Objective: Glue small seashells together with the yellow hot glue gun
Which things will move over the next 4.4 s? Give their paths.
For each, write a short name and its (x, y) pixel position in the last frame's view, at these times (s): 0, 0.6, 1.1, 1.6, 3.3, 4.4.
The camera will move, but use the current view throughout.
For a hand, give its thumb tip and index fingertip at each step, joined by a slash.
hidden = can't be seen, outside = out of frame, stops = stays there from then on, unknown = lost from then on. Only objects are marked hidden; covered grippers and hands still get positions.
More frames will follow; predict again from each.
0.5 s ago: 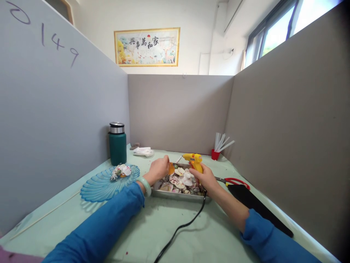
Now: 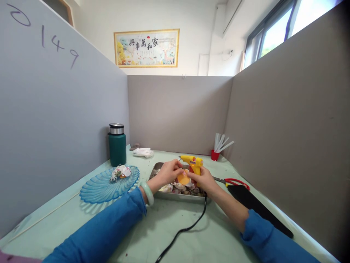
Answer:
yellow hot glue gun: (194, 163) (192, 168) (192, 169) (191, 169) hidden (193, 165)
orange scallop shell: (184, 178) (187, 187) stops
left hand: (185, 170)/(183, 170) (166, 173)/(168, 174) (165, 177)/(169, 178) (165, 175)/(168, 174) (187, 178)/(184, 178) (179, 168)/(178, 173)
right hand: (187, 172)/(189, 170) (189, 177)/(190, 171) stops

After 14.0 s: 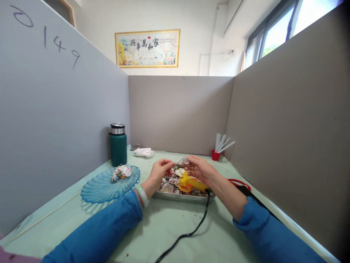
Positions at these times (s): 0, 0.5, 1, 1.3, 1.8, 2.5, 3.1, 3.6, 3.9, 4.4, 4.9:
yellow hot glue gun: (190, 181) (190, 181) (190, 181) (190, 181) (190, 181) (190, 174) (188, 170) (189, 163) stops
small pale seashell: (174, 163) (175, 164) (176, 164) (177, 165) (175, 165) (174, 165) (174, 165) (177, 172) (180, 173) stops
small speckled seashell: (185, 161) (184, 162) (180, 164) (179, 166) (177, 166) (177, 166) (178, 167) (180, 173) stops
left hand: (175, 164)/(172, 164) (176, 165)/(176, 166) (177, 165)/(175, 166) (178, 165)/(175, 167) (175, 165)/(173, 167) (174, 165)/(172, 166) (175, 166)/(173, 167) (179, 169)/(176, 172) (183, 173)/(179, 172) (183, 174)/(179, 172) (182, 174)/(182, 173)
right hand: (187, 158)/(186, 161) (187, 159)/(186, 162) (183, 164)/(183, 164) (182, 166)/(183, 166) (182, 167)/(184, 166) (194, 179)/(198, 176) (191, 172)/(194, 170) (180, 177)/(179, 174) (183, 178)/(181, 174) (183, 178)/(181, 173) (183, 177)/(181, 171)

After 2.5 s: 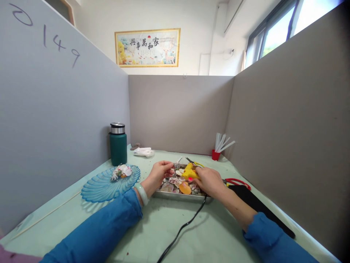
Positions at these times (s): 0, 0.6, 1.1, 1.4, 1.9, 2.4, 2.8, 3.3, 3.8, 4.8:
yellow hot glue gun: (190, 173) (188, 169) (189, 163) stops
small pale seashell: (174, 164) (174, 165) (177, 171) (180, 173) (180, 173) (180, 172) (180, 172) hidden hidden hidden
small speckled seashell: (177, 166) (178, 167) (180, 172) (182, 173) (181, 173) stops
left hand: (174, 165)/(172, 165) (175, 165)/(173, 166) (179, 169)/(176, 171) (183, 172)/(179, 172) (182, 173)/(179, 171) (182, 173)/(182, 172) (183, 173)/(186, 172) (183, 172)/(186, 173) stops
right hand: (194, 178)/(198, 175) (191, 171)/(194, 170) (180, 176)/(179, 173) (183, 178)/(181, 173) (183, 177)/(181, 172) (183, 176)/(181, 170) stops

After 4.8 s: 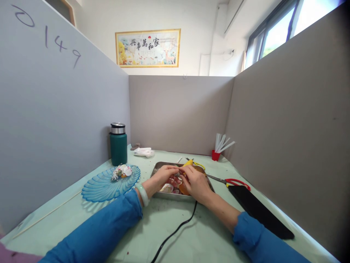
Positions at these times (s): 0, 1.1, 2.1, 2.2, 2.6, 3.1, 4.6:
right hand: (183, 175)/(179, 170) (184, 174)/(181, 172) (183, 175)/(181, 174) (183, 175)/(181, 175) (182, 175)/(181, 175) stops

